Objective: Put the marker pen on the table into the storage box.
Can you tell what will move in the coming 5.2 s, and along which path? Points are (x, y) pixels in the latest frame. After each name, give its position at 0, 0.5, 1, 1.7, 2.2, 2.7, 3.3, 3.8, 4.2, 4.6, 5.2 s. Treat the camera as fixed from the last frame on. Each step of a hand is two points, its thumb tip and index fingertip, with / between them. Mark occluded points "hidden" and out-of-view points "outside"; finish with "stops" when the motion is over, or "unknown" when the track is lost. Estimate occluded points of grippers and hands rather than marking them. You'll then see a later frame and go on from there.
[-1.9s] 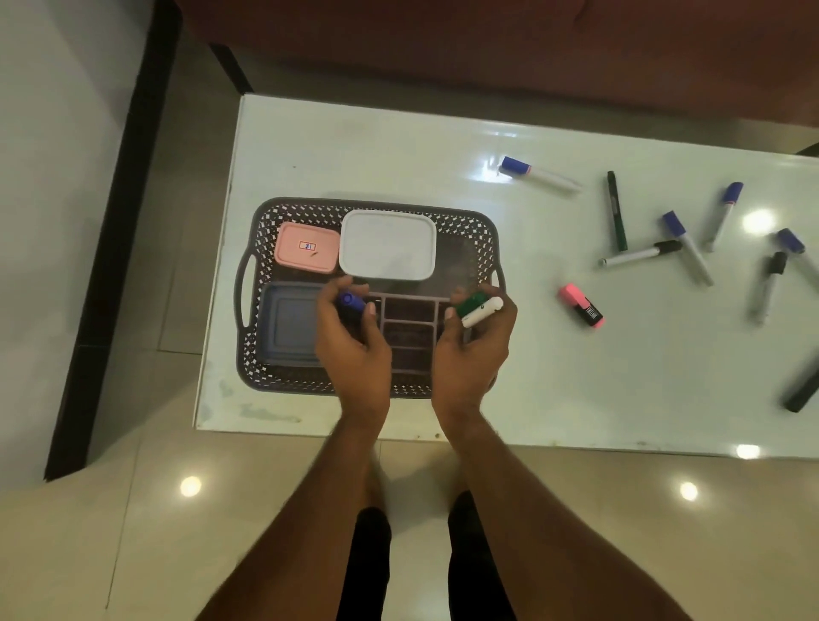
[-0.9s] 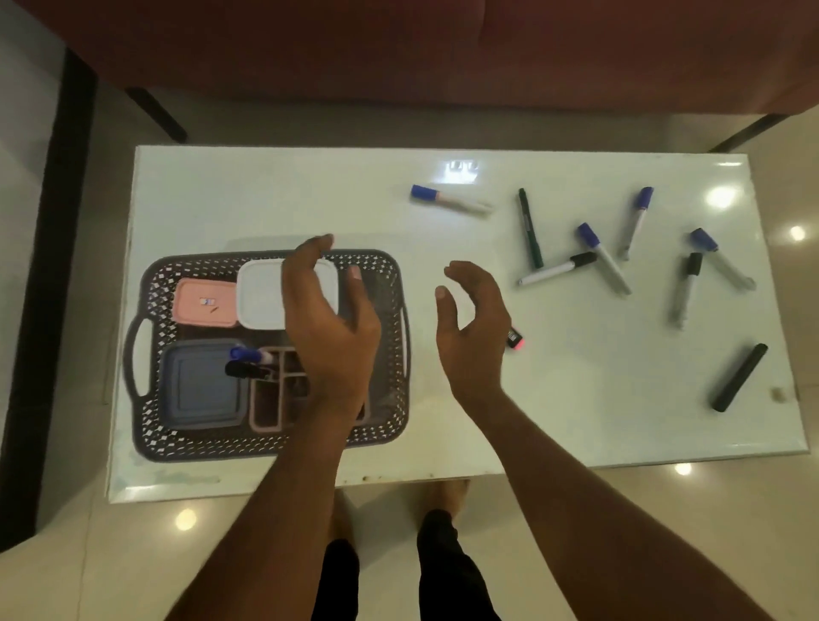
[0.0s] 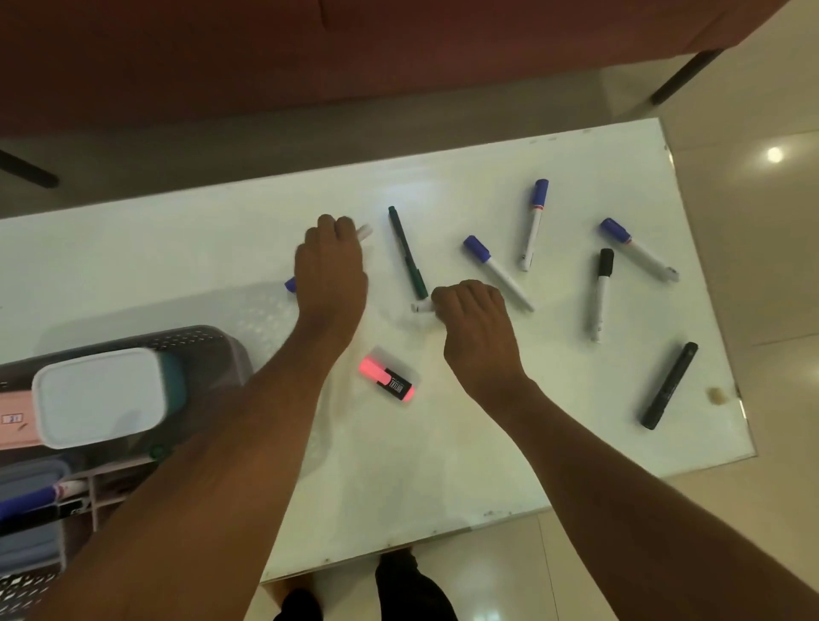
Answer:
blue-capped white marker: (329, 259) (388, 251) (351, 247) outside outside (65, 545) (71, 521) stops
thin dark green pen: (407, 252) (410, 242) (358, 235) outside outside (45, 541) (16, 530) hidden hidden hidden hidden
black-capped white marker: (454, 300) (502, 278) (469, 248) (132, 479) (181, 536) (188, 525) (169, 530) stops
blue-capped white marker: (499, 273) (486, 278) (456, 251) (119, 462) (171, 522) (180, 505) (162, 508) stops
blue-capped marker with red band: (534, 224) (534, 224) (534, 224) (534, 224) (534, 224) (534, 224) (534, 224) (534, 224) (534, 224) (542, 216) (665, 243)
black-capped white marker: (601, 294) (601, 294) (601, 294) (601, 294) (601, 294) (601, 294) (601, 294) (601, 294) (601, 294) (603, 286) (713, 361)
left hand: (342, 257)/(344, 242) (411, 253)/(394, 234) (355, 252)/(360, 252) outside outside (75, 542)/(26, 530) (34, 537)/outside (256, 406)/(205, 388) (484, 311)/(472, 282) (568, 232)/(543, 211) (652, 269)/(670, 240)
right hand: (465, 317)/(445, 303) (491, 282)/(484, 265) (459, 266)/(460, 246) (114, 462)/(116, 431) (157, 520)/(180, 507) (165, 518)/(191, 487) (144, 515)/(179, 476) (377, 408)/(396, 386) (576, 338)/(586, 323) (592, 294)/(613, 283) (686, 375)/(712, 363)

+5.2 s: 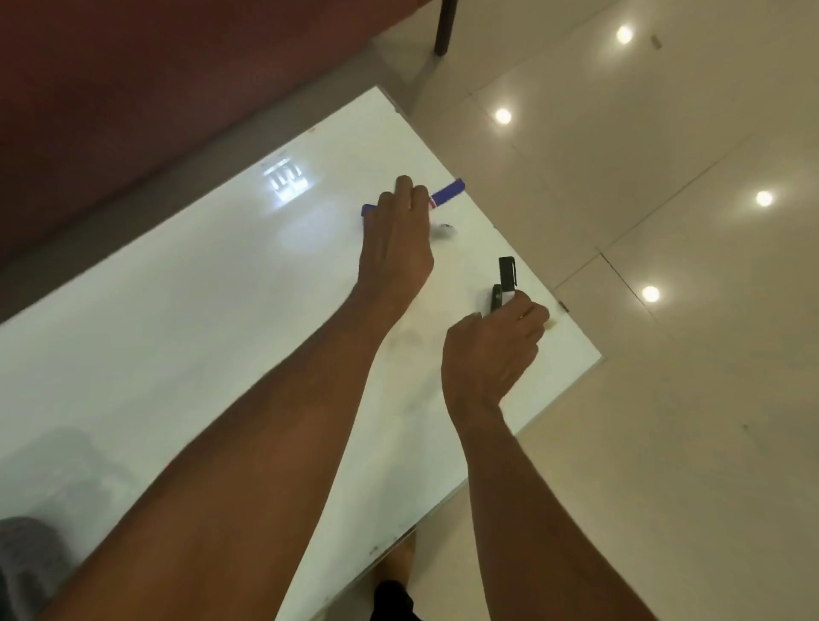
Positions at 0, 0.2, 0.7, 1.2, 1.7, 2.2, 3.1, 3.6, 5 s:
blue-capped marker with red band: (422, 207) (429, 241) (311, 288) outside outside outside outside outside outside
blue-capped white marker: (407, 222) (398, 244) (306, 297) (34, 530) outside outside outside outside outside
black-capped white marker: (508, 300) (503, 329) (408, 314) outside outside outside outside outside outside
all-black marker: (495, 320) (493, 329) (400, 299) outside outside outside outside outside outside
left hand: (422, 236)/(420, 204) (417, 232)/(421, 226) (315, 280)/(310, 281) outside outside outside outside outside outside
right hand: (489, 326)/(506, 303) (488, 337)/(506, 329) (389, 342)/(399, 314) outside outside outside outside outside (75, 619)/(59, 590)

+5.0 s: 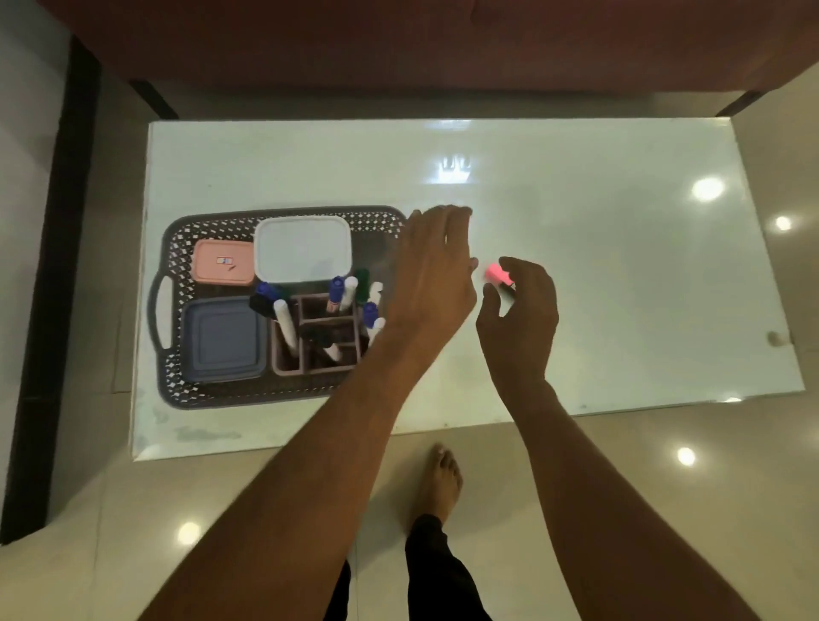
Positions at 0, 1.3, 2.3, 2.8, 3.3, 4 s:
pink highlighter: (504, 279) (480, 240) (324, 312) (312, 328) (301, 343) hidden
left hand: (466, 268)/(460, 224) (449, 263)/(431, 218) (343, 352)/(311, 323) (345, 363)/(316, 323) (336, 394)/(312, 343) (327, 355)/(315, 327)
right hand: (497, 288)/(504, 264) (477, 261)/(479, 236) (322, 313)/(326, 286) (319, 310)/(327, 298) (322, 338)/(332, 331) (335, 317)/(336, 319)

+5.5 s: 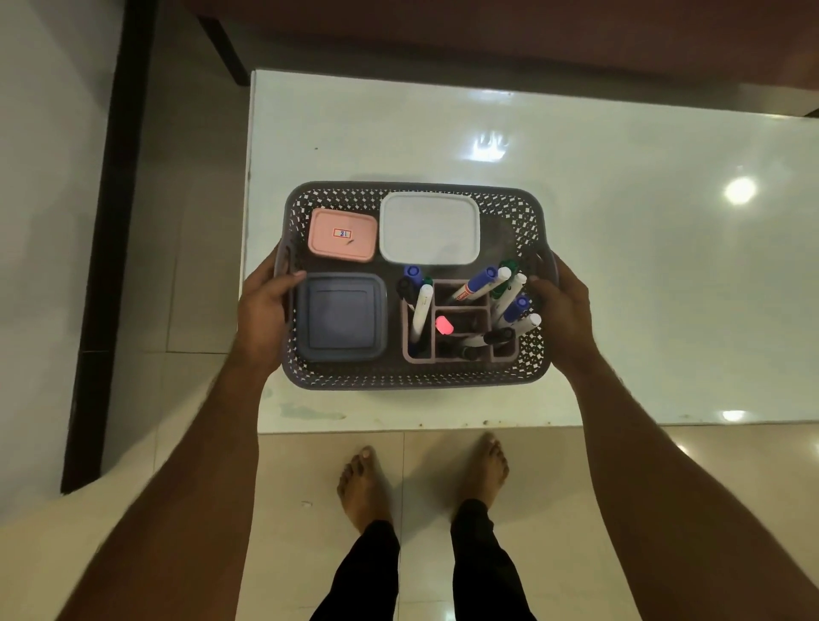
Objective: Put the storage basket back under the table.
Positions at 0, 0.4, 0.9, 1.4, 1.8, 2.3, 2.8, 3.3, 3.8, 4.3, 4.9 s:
gray perforated storage basket: (417, 286) (415, 297) (417, 348) (430, 512) (394, 591) (392, 503) (399, 417) (401, 378) (400, 402) (401, 391) (400, 360)
left hand: (298, 281)/(304, 251) (296, 299)/(303, 259) (286, 360)/(296, 309) (293, 533)/(301, 475) (274, 611)/(284, 557) (309, 513)/(315, 476) (334, 420)/(340, 395) (337, 379)/(340, 351) (365, 421)/(353, 404) (391, 425)/(370, 396) (391, 384)/(369, 359)
right hand: (532, 284)/(519, 262) (530, 306)/(518, 279) (548, 359)/(536, 322) (564, 521)/(554, 479) (516, 601)/(504, 566) (478, 511)/(472, 487) (466, 419)/(461, 403) (467, 368)/(459, 365) (461, 420)/(485, 404) (424, 417)/(456, 400) (423, 385)/(454, 362)

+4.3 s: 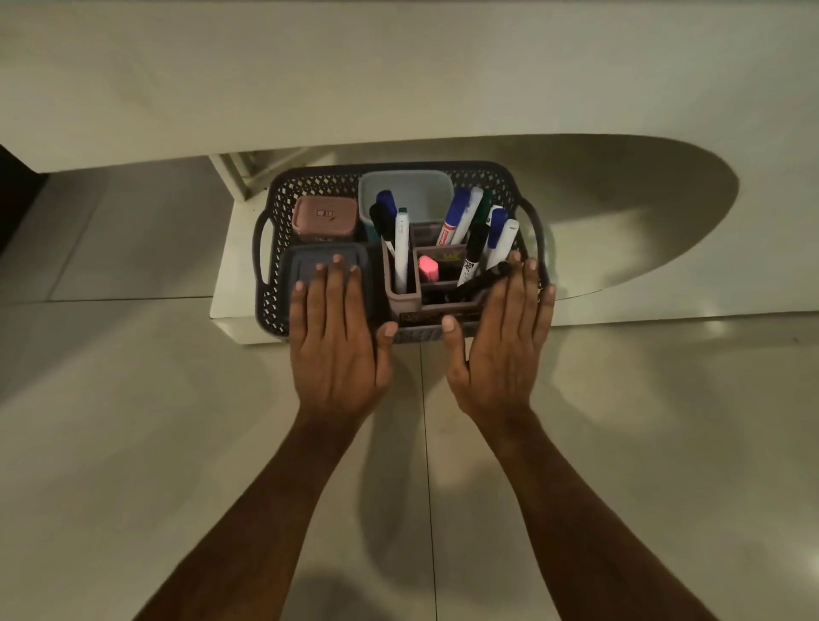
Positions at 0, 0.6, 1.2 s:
gray perforated storage basket: (401, 252) (396, 209) (395, 195)
left hand: (385, 310)/(342, 269) (384, 249)/(340, 210) (383, 251)/(340, 206)
right hand: (452, 309)/(509, 262) (443, 247)/(494, 207) (434, 249)/(484, 202)

